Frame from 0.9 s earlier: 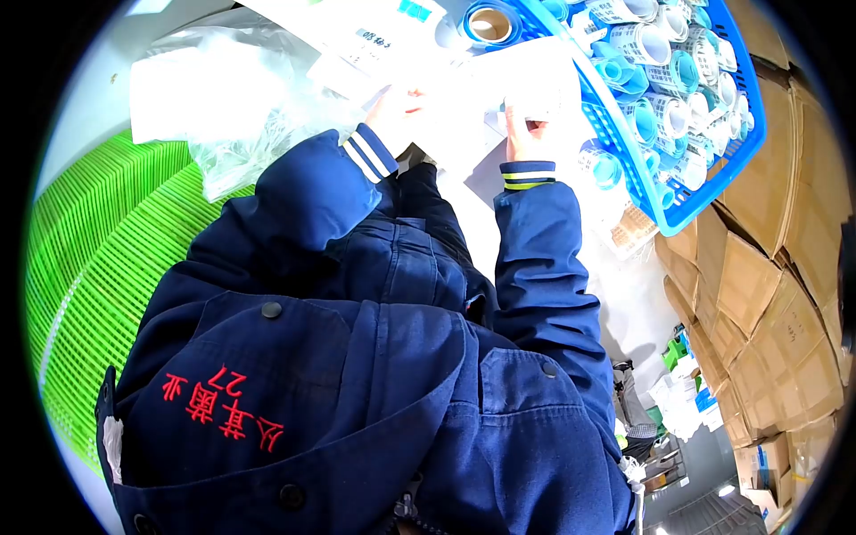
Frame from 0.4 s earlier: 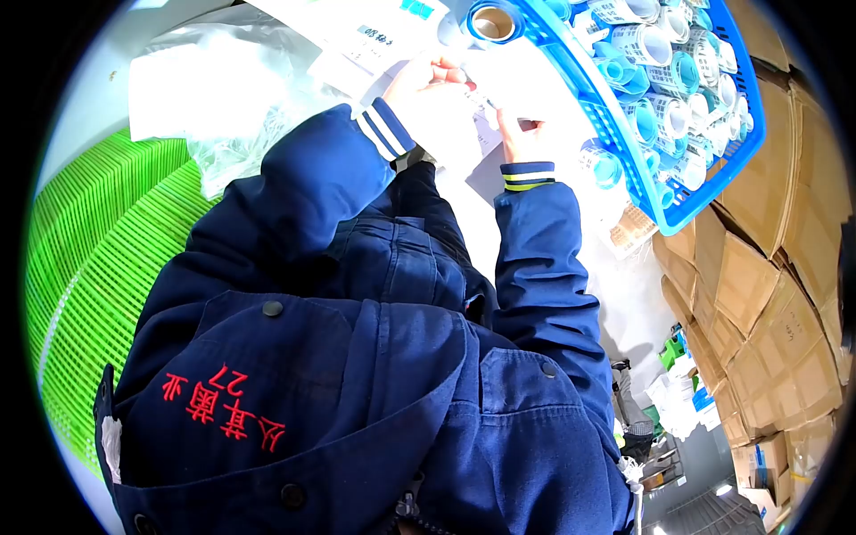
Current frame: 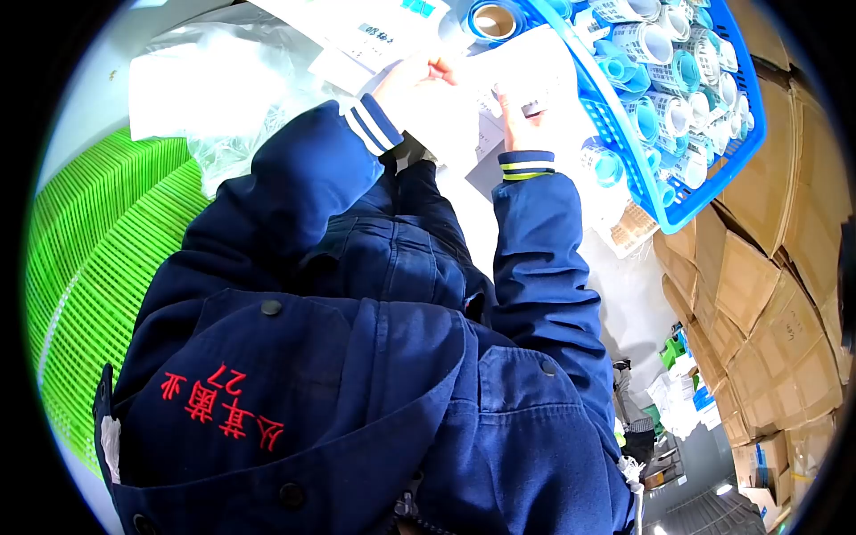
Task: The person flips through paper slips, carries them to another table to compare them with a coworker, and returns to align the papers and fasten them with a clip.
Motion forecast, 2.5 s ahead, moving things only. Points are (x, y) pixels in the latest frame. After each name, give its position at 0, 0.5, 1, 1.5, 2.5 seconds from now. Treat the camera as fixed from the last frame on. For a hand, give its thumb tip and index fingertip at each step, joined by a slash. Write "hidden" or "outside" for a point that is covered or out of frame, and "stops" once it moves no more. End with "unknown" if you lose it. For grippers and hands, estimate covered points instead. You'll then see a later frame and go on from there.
left hand: (449, 89)/(456, 74) (428, 125)/(442, 112) (428, 124)/(439, 113) (427, 125)/(440, 112) (444, 176)/(467, 164)

